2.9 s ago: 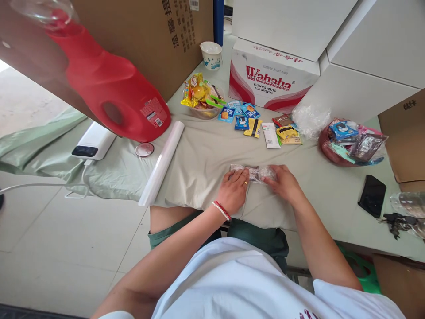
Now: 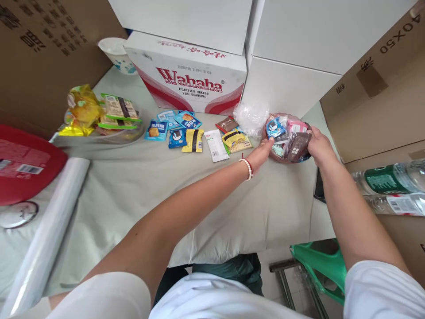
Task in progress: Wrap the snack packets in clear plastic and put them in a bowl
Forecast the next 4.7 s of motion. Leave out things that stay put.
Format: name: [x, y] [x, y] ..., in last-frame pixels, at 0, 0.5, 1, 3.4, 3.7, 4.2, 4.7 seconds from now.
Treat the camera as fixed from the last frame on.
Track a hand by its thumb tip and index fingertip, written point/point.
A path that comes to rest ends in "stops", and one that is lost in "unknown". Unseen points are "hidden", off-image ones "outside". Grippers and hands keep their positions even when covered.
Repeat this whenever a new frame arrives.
brown snack packet wrapped in plastic: [298, 144] [307, 144] stops
clear plastic sheet: hidden hidden hidden [167, 223] [168, 226] [172, 231] [173, 222]
left hand: [275, 136]/[275, 135] [221, 210]/[220, 219] [160, 242]/[166, 248] [159, 237]/[157, 235] [155, 243]/[151, 238] [158, 237]/[162, 230] [136, 225]/[144, 237]

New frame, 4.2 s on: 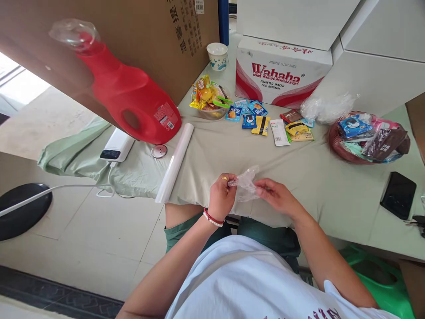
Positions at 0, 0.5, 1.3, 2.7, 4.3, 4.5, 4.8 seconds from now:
clear plastic sheet: [245, 184] [248, 177] [248, 184] [257, 176] [251, 183] stops
blue cookie packet: [249, 121] [249, 121] [249, 121] [249, 121] [281, 101] [274, 113] [285, 117]
left hand: [235, 185]/[238, 181] [226, 171]/[225, 183] [214, 159]/[210, 159] [244, 185]/[248, 180] [227, 183]/[232, 168] stops
right hand: [254, 189]/[252, 186] [270, 173]/[273, 179] [281, 186]/[281, 186] [264, 186]/[257, 179] [273, 98]/[276, 100] [269, 113]/[271, 113] [283, 121]/[285, 116]

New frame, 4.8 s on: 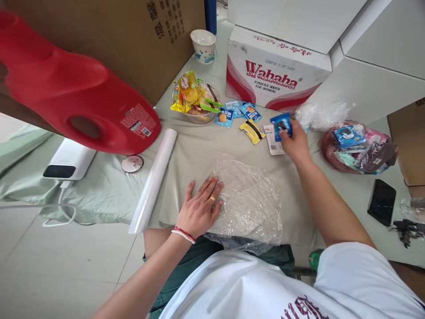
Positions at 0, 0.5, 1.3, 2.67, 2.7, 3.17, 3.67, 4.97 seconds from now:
clear plastic sheet: [246, 202] [248, 201] [257, 206] [250, 201] [250, 203] [249, 199] [250, 189] [241, 197]
blue cookie packet: [282, 126] [290, 133] [257, 197] [245, 197] [247, 198] [251, 199] [251, 199] [243, 196]
yellow snack packet: [294, 140] [289, 140] [248, 198] hidden hidden hidden hidden hidden
left hand: [220, 201]/[226, 182] [221, 201]/[226, 183] [232, 206]/[233, 187] [218, 205]/[212, 181] [217, 206]/[208, 181] [212, 225]/[219, 221] [206, 177]/[204, 172] [235, 173]/[227, 176]
right hand: [280, 130]/[281, 124] [289, 145]/[280, 127] [255, 203]/[249, 185] [246, 207]/[244, 186] [245, 208]/[245, 185] [273, 237]/[265, 232] [285, 187]/[282, 177] [255, 208]/[235, 200]

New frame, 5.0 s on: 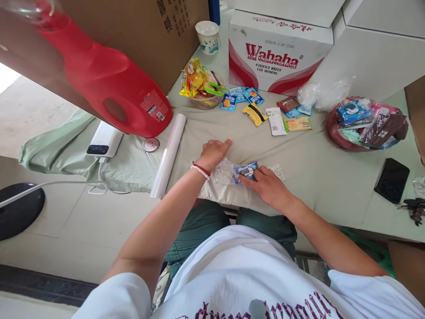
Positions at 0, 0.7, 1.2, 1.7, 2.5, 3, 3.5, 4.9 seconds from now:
clear plastic sheet: [244, 174] [258, 169] [255, 175] [237, 170] outside [398, 96] [373, 102] [373, 102]
blue cookie packet: [246, 172] [251, 166] [248, 166] [238, 169] [419, 102] hidden hidden hidden
yellow snack packet: hidden hidden hidden hidden outside [400, 93] [374, 100] [374, 100]
left hand: [238, 150]/[231, 154] [245, 169]/[250, 162] [250, 181]/[256, 173] [236, 194]/[246, 190] [226, 180]/[231, 179] stops
right hand: [257, 182]/[238, 176] [259, 190]/[242, 181] [272, 177]/[272, 179] [236, 158]/[239, 159] outside unknown

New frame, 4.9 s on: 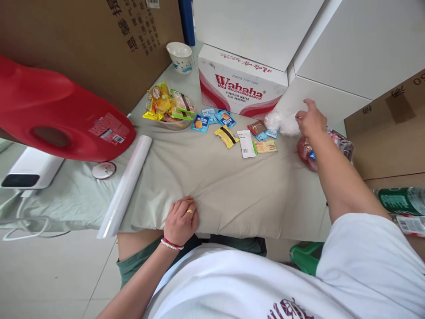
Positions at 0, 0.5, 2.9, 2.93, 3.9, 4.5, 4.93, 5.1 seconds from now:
clear plastic sheet: hidden [262, 189] [197, 185] [202, 185] [239, 198] [242, 204] [242, 191] [233, 196]
left hand: [193, 208]/[199, 207] [224, 190]/[224, 178] [193, 187]/[189, 188] [200, 187]/[196, 186] [218, 201]/[223, 202] [235, 198]/[231, 208] [222, 183]/[227, 193] [214, 182]/[220, 189]
right hand: [297, 115]/[296, 114] [281, 183]/[282, 184] [318, 163]/[319, 162] [311, 167]/[312, 166] [250, 181]/[253, 181] [254, 175]/[254, 170] [276, 175]/[271, 178] [285, 177]/[281, 185]

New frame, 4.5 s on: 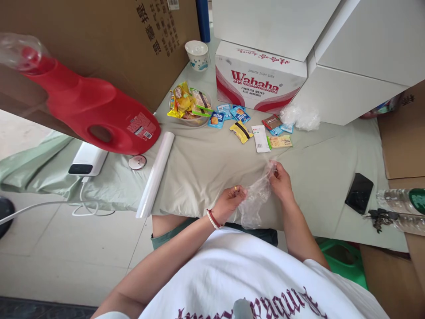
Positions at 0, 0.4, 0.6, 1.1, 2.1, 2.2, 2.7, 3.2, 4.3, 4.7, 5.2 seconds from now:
clear plastic sheet: [256, 197] [256, 184] [247, 188] [243, 178] [243, 186] [245, 187] [251, 183] [244, 177] [246, 194] [244, 190] [244, 191]
green-edged cracker packet: [280, 142] [280, 142] [280, 142] [280, 142] [280, 142] [280, 142] [280, 142] [280, 142] [236, 127] [282, 156] [242, 182]
yellow packet with black stripe: [241, 132] [241, 132] [241, 132] [241, 132] [241, 132] [241, 132] [241, 132] [241, 132] [232, 132] [277, 160] [241, 190]
left hand: [250, 190]/[246, 200] [237, 176]/[242, 185] [230, 175]/[235, 182] [221, 171]/[228, 178] [228, 170]/[233, 181] [224, 170]/[229, 179] [239, 187]/[249, 185] [228, 183]/[228, 167] [227, 198]/[229, 182] [227, 198]/[227, 179] [221, 192]/[218, 176]
right hand: [268, 170]/[268, 165] [291, 170]/[285, 173] [301, 172]/[295, 180] [251, 184]/[252, 185] [257, 185]/[258, 186] [268, 185]/[269, 186] [277, 178]/[275, 171] [286, 178]/[280, 171] [236, 138]/[242, 127] [275, 169]/[279, 153] [250, 191]/[245, 177]

